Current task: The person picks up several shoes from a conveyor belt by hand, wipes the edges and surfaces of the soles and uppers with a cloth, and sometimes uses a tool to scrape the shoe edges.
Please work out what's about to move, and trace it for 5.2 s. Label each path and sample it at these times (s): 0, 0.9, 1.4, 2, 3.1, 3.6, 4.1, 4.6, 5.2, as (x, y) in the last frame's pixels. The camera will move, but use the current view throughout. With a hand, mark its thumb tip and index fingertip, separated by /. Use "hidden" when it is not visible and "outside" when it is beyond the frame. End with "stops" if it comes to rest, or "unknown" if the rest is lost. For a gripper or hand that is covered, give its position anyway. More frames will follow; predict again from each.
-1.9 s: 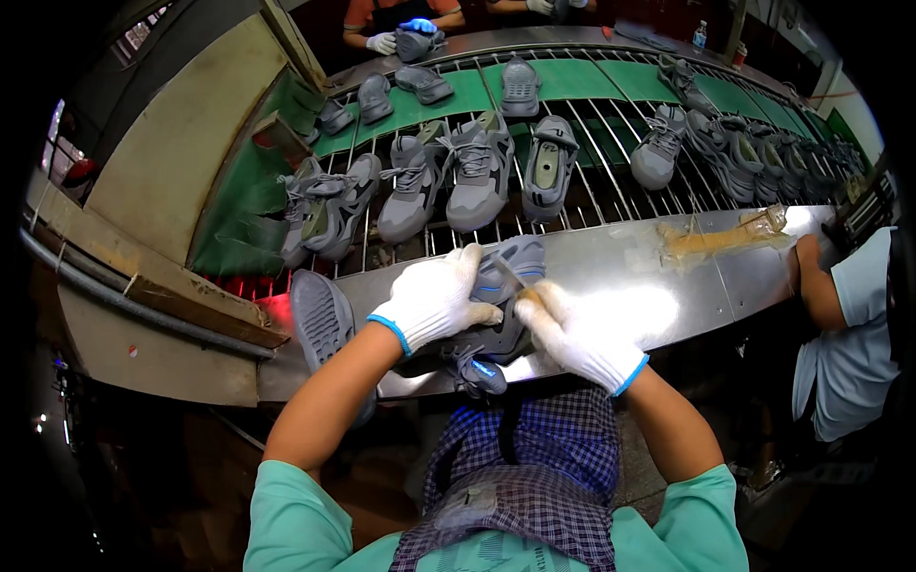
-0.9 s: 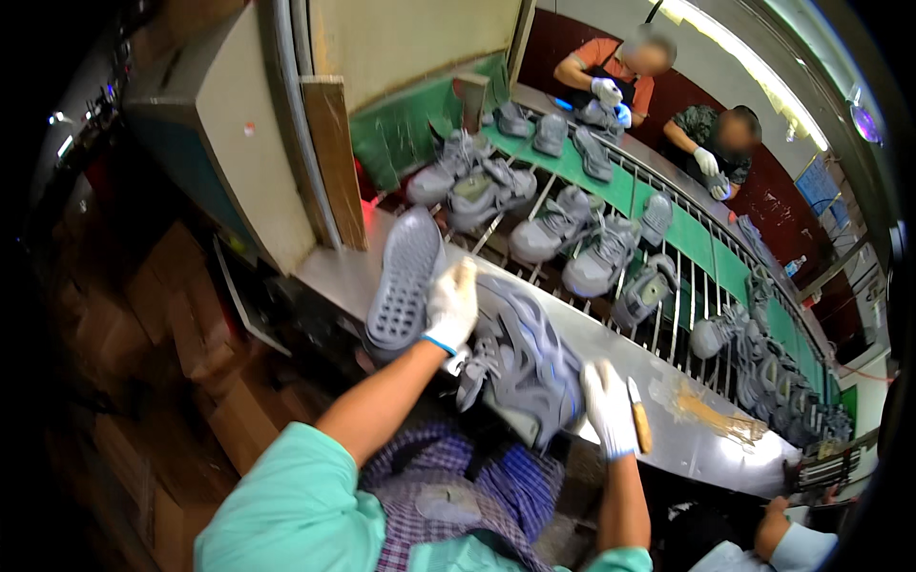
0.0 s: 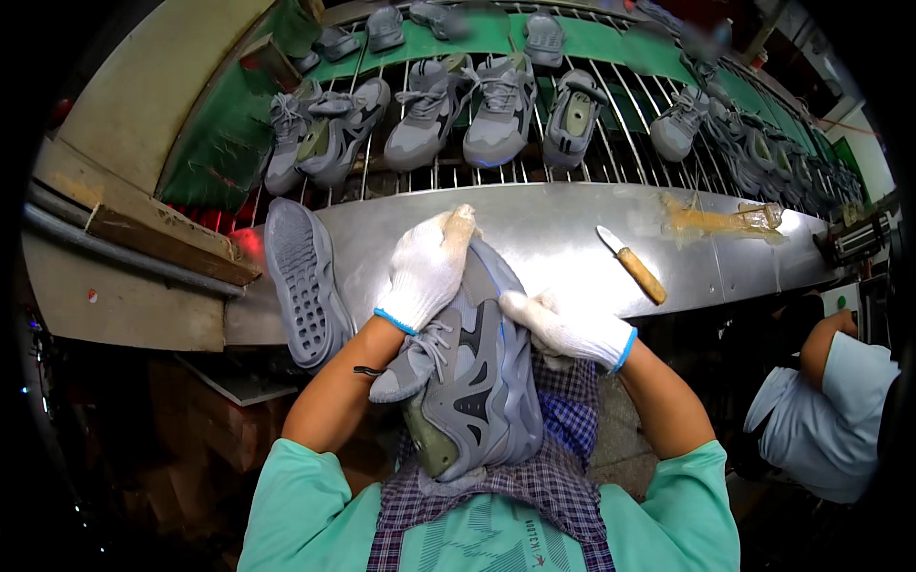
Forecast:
gray sneaker with sole: (479, 372) (638, 138) (647, 104) (644, 119) (644, 119) (644, 119) hidden hidden hidden
gray rubber sole: (305, 283) (305, 283) (305, 283) (305, 283) (304, 286) (417, 329) (487, 376) (531, 327) (533, 342)
gray laced sneaker upper: (678, 123) hidden hidden (713, 166) (540, 382) (570, 373) (549, 408) (530, 413) (581, 337)
left hand: (466, 213)/(470, 239) (443, 300)/(437, 284) (455, 310)/(447, 293) (451, 313)/(444, 291) (286, 221)/(259, 204) (395, 246)/(407, 225) (494, 341)/(518, 306) (487, 339)/(514, 310) (559, 396)/(575, 320)
right hand: (501, 302)/(534, 342) (693, 162)/(665, 160) (676, 87)/(712, 90) (734, 165)/(716, 158) (518, 443)/(529, 404) (582, 356)/(545, 357) (555, 366)/(524, 363) (557, 377)/(526, 371) (550, 326)/(541, 313)

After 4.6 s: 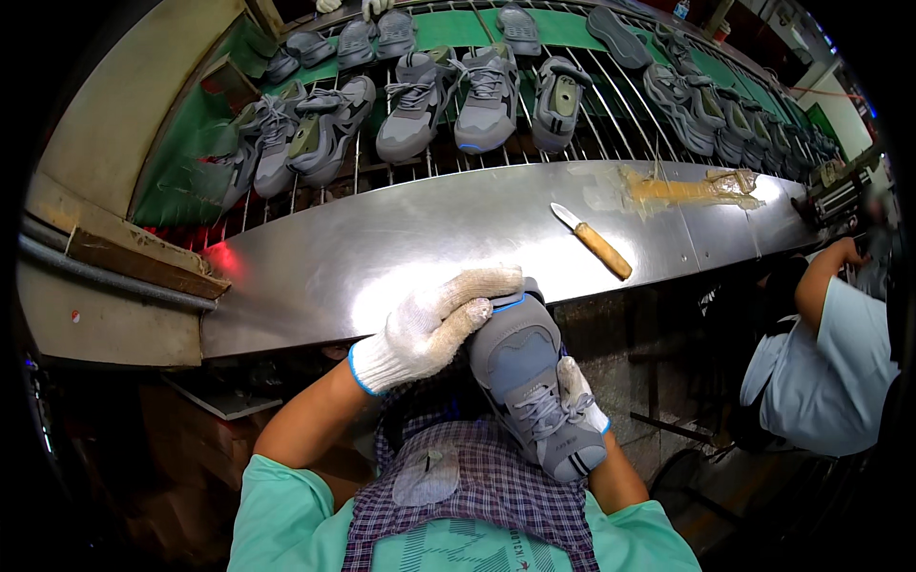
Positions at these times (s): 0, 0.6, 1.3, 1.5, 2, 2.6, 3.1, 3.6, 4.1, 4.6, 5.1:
gray rubber sole: (527, 292) (530, 310) (533, 325) (545, 341) (511, 371) (533, 344) (530, 353) (532, 339) (458, 368) (495, 351) (481, 351)
gray laced sneaker upper: (532, 386) (573, 310) (576, 378) (581, 388) (558, 394) (568, 386) (569, 391) (568, 387) (518, 386) (427, 385) (421, 382)
left hand: (483, 307)/(507, 277) (563, 358)/(571, 279) (514, 379)/(512, 305) (522, 369)/(540, 308) (511, 330)/(552, 297) (503, 377)/(528, 314) (511, 382)/(528, 321) (516, 367)/(502, 313) (511, 284)/(539, 270) (434, 293)/(428, 227) (417, 271)/(421, 234)
right hand: (555, 349)/(522, 347) (543, 299)/(532, 289) (594, 312)/(585, 289) (596, 319)/(588, 292) (555, 317)/(550, 288) (575, 298)/(576, 285) (560, 305)/(566, 289) (566, 307)/(567, 289) (503, 291)/(495, 271) (483, 422)/(489, 369) (481, 355)/(477, 308)

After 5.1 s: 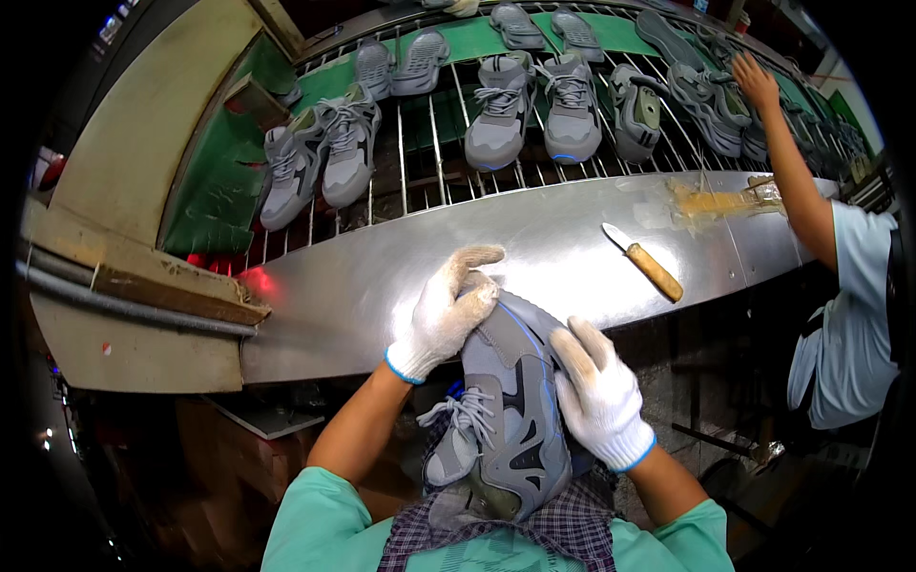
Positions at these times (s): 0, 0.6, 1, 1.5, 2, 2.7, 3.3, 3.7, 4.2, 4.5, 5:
gray rubber sole: (558, 372) (557, 382) (568, 418) (550, 368) (579, 404) (557, 447) (584, 380) (591, 402) (530, 452) (554, 451) (564, 434)
gray laced sneaker upper: (501, 408) (492, 419) (496, 415) (499, 415) (495, 411) (484, 422) (532, 394) (498, 396) (515, 378) (536, 366) (539, 363)
left hand: (495, 293)/(494, 253) (509, 288)/(519, 263) (527, 278)/(513, 258) (502, 266)/(497, 243) (428, 260)/(458, 233) (420, 301)/(438, 244) (515, 417)/(515, 335) (487, 437)/(495, 348) (513, 363)/(513, 332) (534, 475)/(527, 429) (549, 466)/(535, 398)
right hand: (560, 377)/(559, 330) (561, 407)/(564, 322) (544, 362)/(545, 292) (562, 423)/(541, 372) (477, 270)/(465, 267) (484, 393)/(511, 245) (602, 350)/(556, 335) (589, 378)/(572, 353) (553, 497)/(547, 426) (555, 482)/(572, 418) (561, 479)/(584, 390)

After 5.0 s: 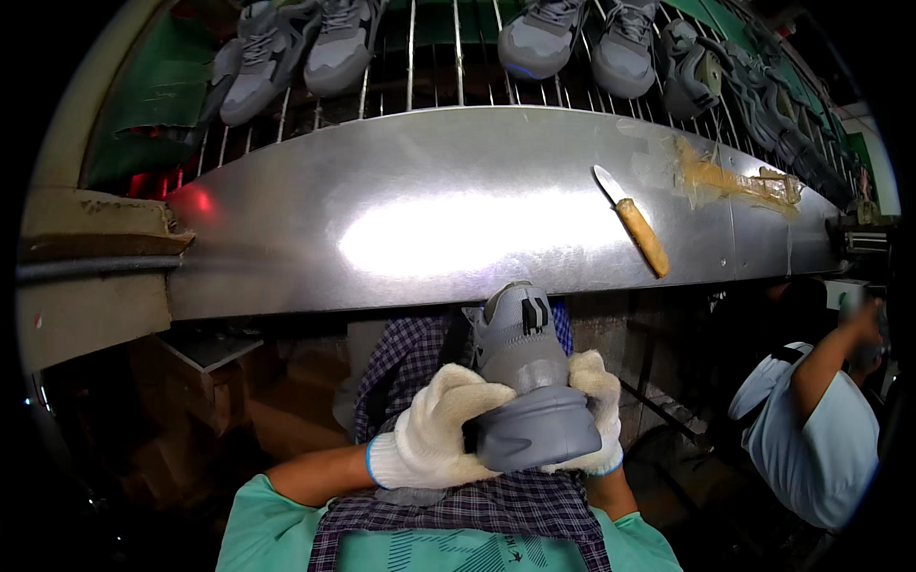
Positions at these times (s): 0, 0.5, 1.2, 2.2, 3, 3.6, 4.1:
gray rubber sole: (537, 430) (539, 429) (574, 278) (473, 98) (665, 213) (561, 263) (394, 179)
gray laced sneaker upper: (520, 340) (522, 351) (484, 284) (369, 132) (566, 285) (482, 311) (343, 232)
left hand: (515, 460)/(512, 390) (522, 460)/(502, 377) (472, 334)/(407, 136) (377, 117)/(264, 53) (641, 382)/(703, 363) (561, 421)/(596, 417) (437, 319)/(457, 290)
right hand: (524, 473)/(568, 384) (529, 469)/(568, 363) (541, 226)/(526, 187) (478, 174)/(506, 100) (743, 283)/(761, 198) (640, 339)/(665, 265) (498, 244)/(496, 179)

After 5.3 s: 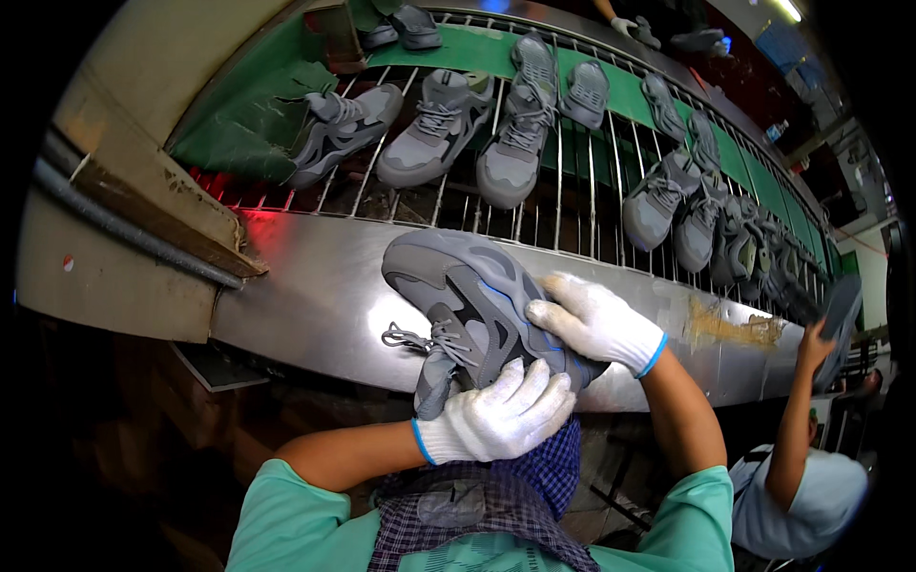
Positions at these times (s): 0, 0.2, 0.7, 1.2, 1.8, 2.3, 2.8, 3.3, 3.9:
gray rubber sole: (504, 283) (493, 271) (504, 279) (495, 323) (513, 340) (508, 370) (561, 399) (797, 280) hidden
gray laced sneaker upper: (465, 322) (454, 313) (460, 311) (438, 327) (447, 327) (444, 348) (511, 356) (773, 246) (776, 239)
left hand: (545, 414)/(563, 396) (549, 408)/(564, 390) (540, 415)/(553, 399) (478, 448)/(504, 438) (478, 449)/(512, 430) (459, 489)/(493, 475) (418, 427)/(418, 397) (384, 333)/(378, 313) (371, 332)/(366, 313)
right hand: (530, 315)/(536, 290) (504, 277)/(513, 254) (515, 304)/(521, 262) (487, 319)/(490, 274) (448, 261)/(457, 237) (534, 410)/(503, 381) (587, 419)/(547, 385) (801, 289)/(782, 274) (805, 218)/(804, 215)

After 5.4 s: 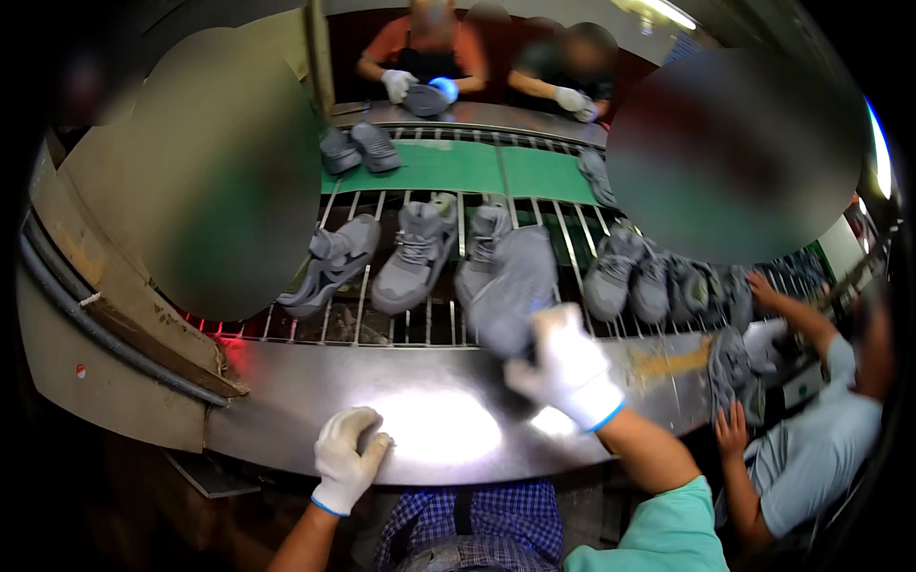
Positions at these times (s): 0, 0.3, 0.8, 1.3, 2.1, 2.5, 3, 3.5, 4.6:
gray laced sneaker upper: (613, 272) (613, 272) (610, 268) (617, 273) (547, 522) (538, 498) (522, 543) (524, 543) (560, 528)
gray rubber sole: (524, 286) (489, 400) (481, 423) (481, 423) (464, 404) (476, 442) (485, 510) (522, 468) (531, 482)
gray rubber sole: (494, 303) (404, 404) (306, 401) stops
left hand: (382, 436)/(370, 415) (393, 419)/(363, 376) (270, 439)/(241, 410) (416, 456)/(403, 424) (493, 330)/(480, 315) (485, 372)/(493, 354) (503, 491)/(520, 465) (497, 490)/(510, 463) (510, 516)/(529, 475)
right hand: (518, 365)/(534, 325) (440, 517)/(420, 479) (593, 271)/(633, 266) (644, 253)/(644, 247) (554, 544)/(550, 516) (575, 482)/(540, 484) (550, 516)/(515, 512) (541, 519)/(505, 503) (558, 515)/(524, 509)

